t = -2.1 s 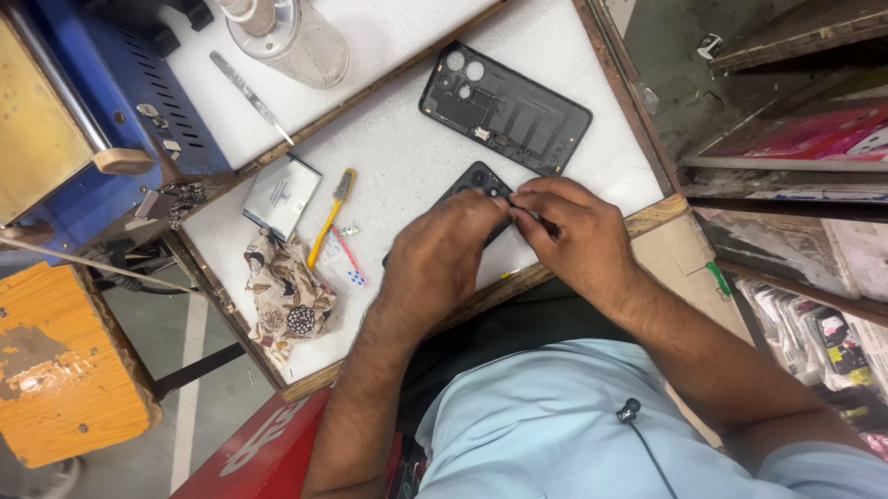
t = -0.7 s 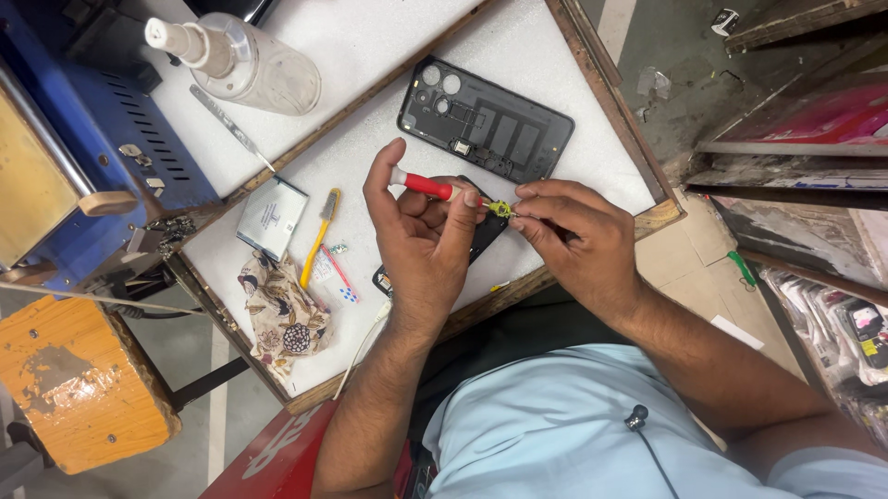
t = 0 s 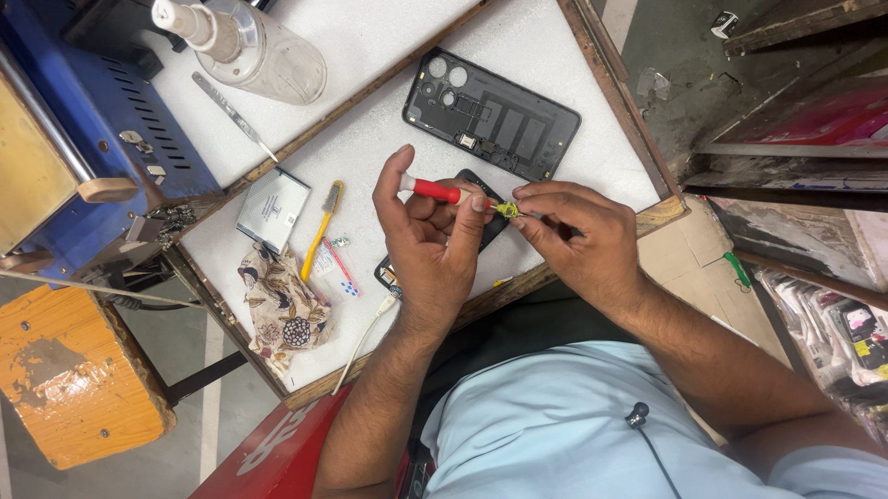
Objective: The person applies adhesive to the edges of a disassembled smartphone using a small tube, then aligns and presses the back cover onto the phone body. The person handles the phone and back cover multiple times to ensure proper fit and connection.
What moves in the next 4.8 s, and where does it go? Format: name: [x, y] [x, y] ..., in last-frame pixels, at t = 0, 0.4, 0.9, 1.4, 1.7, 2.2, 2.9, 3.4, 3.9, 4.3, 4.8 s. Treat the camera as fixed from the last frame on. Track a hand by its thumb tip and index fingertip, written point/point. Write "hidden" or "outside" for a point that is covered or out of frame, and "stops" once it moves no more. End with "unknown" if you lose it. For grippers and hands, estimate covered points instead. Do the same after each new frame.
red-handled screwdriver: [445, 193] [449, 210] [468, 224] [464, 209] [471, 211] hidden hidden hidden hidden hidden [412, 226]
dark metal tweezers: [552, 225] [557, 226] [558, 230] [533, 213] [533, 212] [544, 223] [546, 224] [545, 223] hidden hidden hidden
left hand: [473, 200]/[411, 152] [480, 216]/[414, 174] [493, 222]/[440, 195] [486, 204]/[448, 188] [490, 209]/[457, 193] [478, 230]/[508, 210] [500, 220]/[525, 196] [498, 221]/[519, 198] [489, 219]/[517, 198] [494, 205]/[519, 182] [396, 254]/[373, 213]
right hand: [516, 219]/[522, 204] [518, 220]/[521, 207] [519, 221]/[523, 211] [519, 212]/[512, 186] [520, 211]/[512, 183] [526, 206]/[514, 185] [519, 214]/[524, 189] [518, 212]/[521, 189] [671, 463]/[644, 457] outside [795, 495]/[776, 458]

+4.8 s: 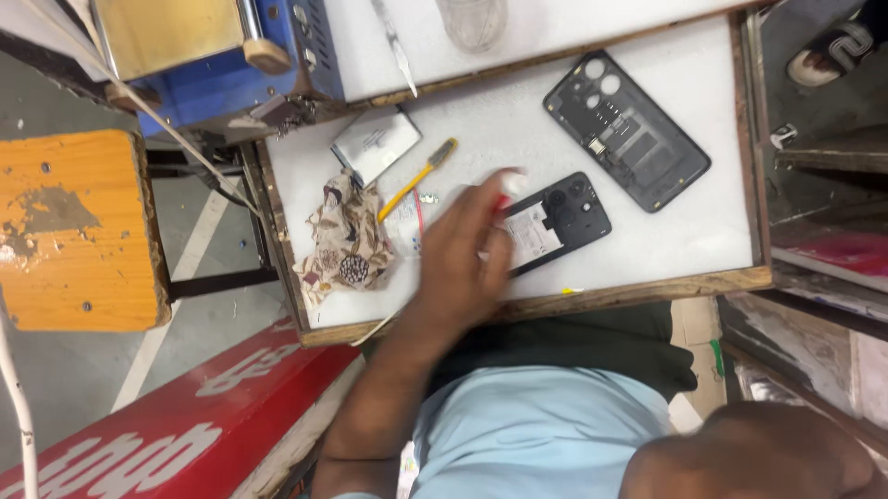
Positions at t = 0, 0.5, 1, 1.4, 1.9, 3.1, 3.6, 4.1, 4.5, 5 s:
black smartphone body: [538, 227] [538, 227] [512, 227] [491, 167] [511, 177] [499, 185] [488, 190] [504, 185] [501, 185] [518, 230]
red-handled screwdriver: [502, 200] [304, 187] [366, 202] stops
left hand: [495, 219]/[495, 171] [324, 202]/[297, 173] [473, 281]/[482, 243] [446, 232]/[443, 211] [469, 242]/[459, 212] [508, 287]/[469, 183] [505, 286]/[457, 181] [501, 272]/[449, 183] [458, 246]/[448, 196] [463, 274]/[485, 253]
right hand: outside [558, 287]/[541, 267] [531, 272]/[515, 217] [579, 196]/[605, 133] [493, 241]/[491, 214] [524, 220]/[514, 211] [523, 223]/[513, 216] [544, 217]/[529, 208] [549, 217]/[533, 190] [652, 224]/[646, 197]

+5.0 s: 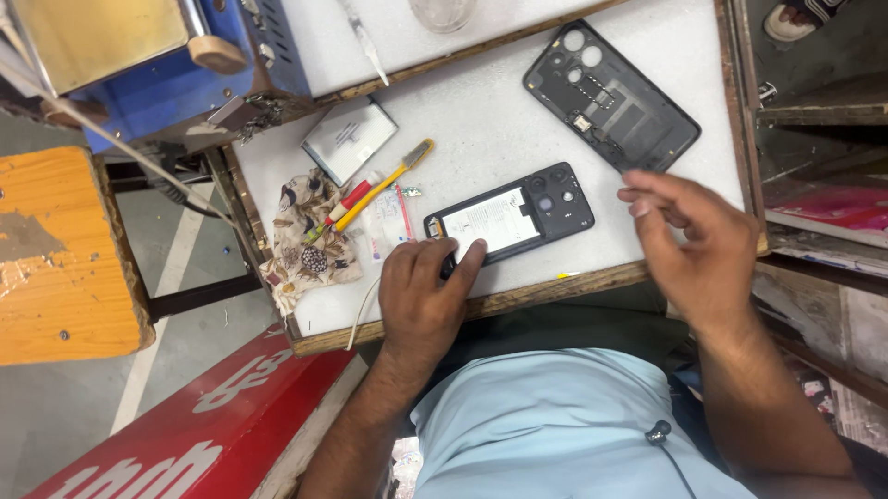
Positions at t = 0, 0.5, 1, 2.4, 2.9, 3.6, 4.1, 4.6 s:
black smartphone body: [508, 218] [505, 219] [532, 206] stops
small black plastic cover piece: [604, 143] [604, 143] [617, 155] [593, 164] [461, 244] [465, 237] [468, 240] [459, 243]
left hand: [455, 266]/[476, 243] [460, 280]/[453, 225] [481, 270]/[462, 221] [558, 149]/[558, 129] [439, 235]/[436, 216] [457, 239]/[449, 213] [461, 237]/[446, 217] [459, 256]/[440, 213]
right hand: [643, 202]/[635, 175] [540, 265]/[515, 213] [609, 166]/[622, 148] [617, 193]/[633, 177] [471, 278]/[478, 259] [490, 279]/[481, 265] [488, 273]/[483, 254] [506, 259]/[482, 247]

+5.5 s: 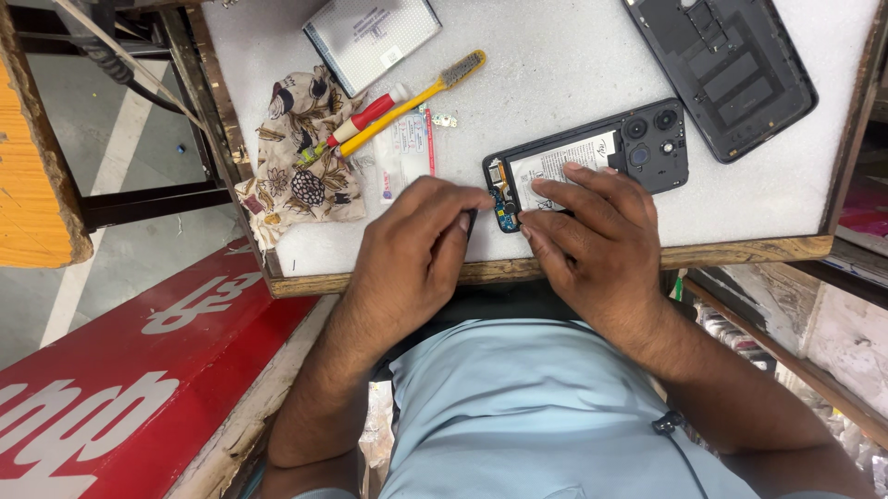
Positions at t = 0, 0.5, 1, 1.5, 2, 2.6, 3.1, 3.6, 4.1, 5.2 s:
red-handled screwdriver: [361, 119] [361, 119] [361, 119] [361, 119] [361, 119] [361, 119] [361, 119] [361, 119] [385, 105] [249, 110]
small black plastic cover piece: [490, 200] [484, 202] [492, 200] [499, 198] [506, 196] [511, 204] [516, 204] [510, 193] stops
white charging cable: hidden hidden [473, 205] [481, 202] hidden hidden [377, 289] stops
left hand: [462, 214]/[483, 192] [480, 195]/[481, 165] [479, 218]/[468, 197] [481, 202]/[490, 176] [506, 191]/[513, 151] [513, 193]/[506, 147] [506, 203]/[501, 160] [496, 205]/[494, 161] [384, 133]/[370, 99] [290, 105]/[236, 62]
right hand: [528, 231]/[530, 220] [530, 248]/[517, 228] [524, 250]/[516, 227] [520, 256]/[516, 225] [529, 267]/[516, 237] [528, 263]/[518, 235] [527, 263]/[524, 230] [524, 259]/[515, 217] [525, 236]/[519, 206] [529, 235]/[528, 202]

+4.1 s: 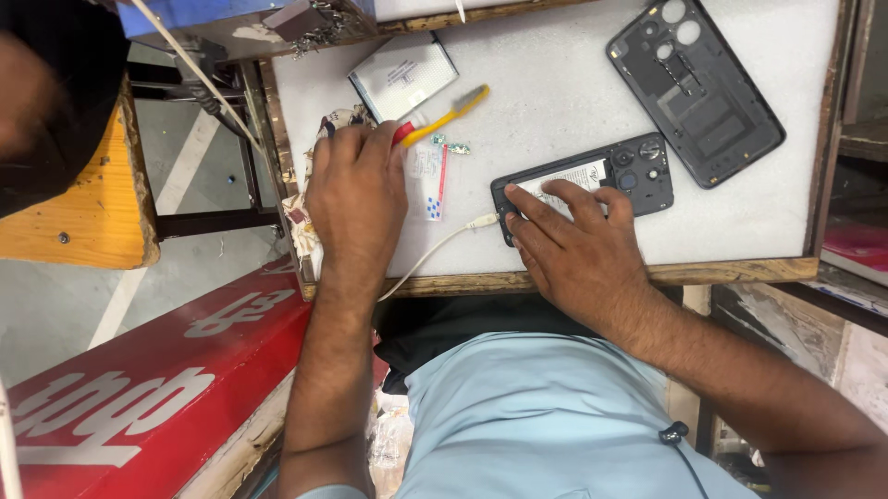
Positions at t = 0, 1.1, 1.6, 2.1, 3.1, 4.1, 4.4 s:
red-handled screwdriver: [401, 133] [299, 131] [674, 29] [696, 55] [435, 162] [449, 108] [473, 115]
left hand: [399, 156]/[388, 128] [322, 128]/[285, 98] [677, 57]/outside [691, 80]/outside [464, 172]/[400, 115] [481, 115]/[407, 57] [499, 125]/[439, 70]
right hand: [520, 245]/[513, 217] [523, 243]/[521, 213] [521, 247]/[524, 215] [511, 251]/[519, 222] [521, 201]/[525, 188] [527, 141]/[541, 134] [532, 141]/[543, 136]

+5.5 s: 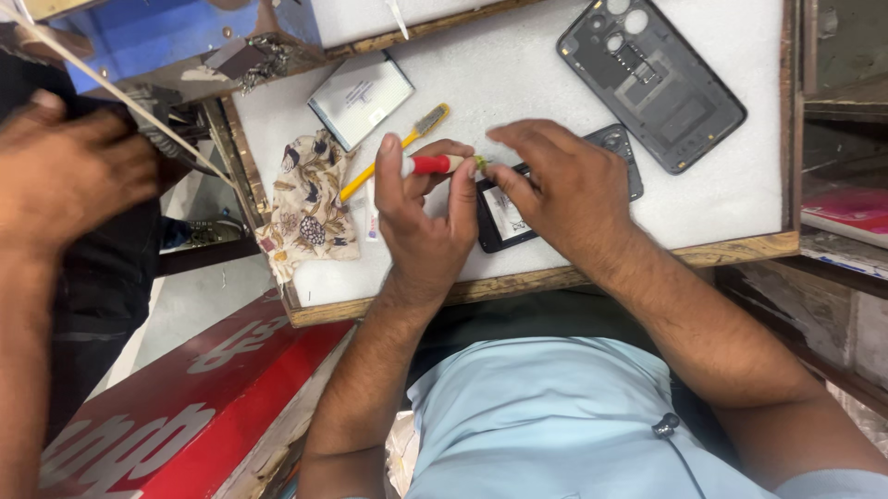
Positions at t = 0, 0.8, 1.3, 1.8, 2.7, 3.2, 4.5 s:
red-handled screwdriver: [437, 165] [438, 207] [459, 206] [460, 202] [462, 196] [453, 197] [473, 253]
dark metal tweezers: hidden hidden hidden [729, 144] hidden hidden [557, 257]
left hand: [463, 168]/[398, 144] [466, 201]/[414, 194] [483, 220]/[476, 205] [460, 219]/[472, 207] [471, 214]/[467, 184] [466, 212]/[459, 184] [497, 256]/[455, 227]
right hand: [492, 175]/[499, 141] [494, 245]/[487, 220] [494, 245]/[492, 223] [714, 152]/[713, 138] [658, 117]/[683, 116] [539, 262]/[539, 252] [524, 254]/[529, 240]

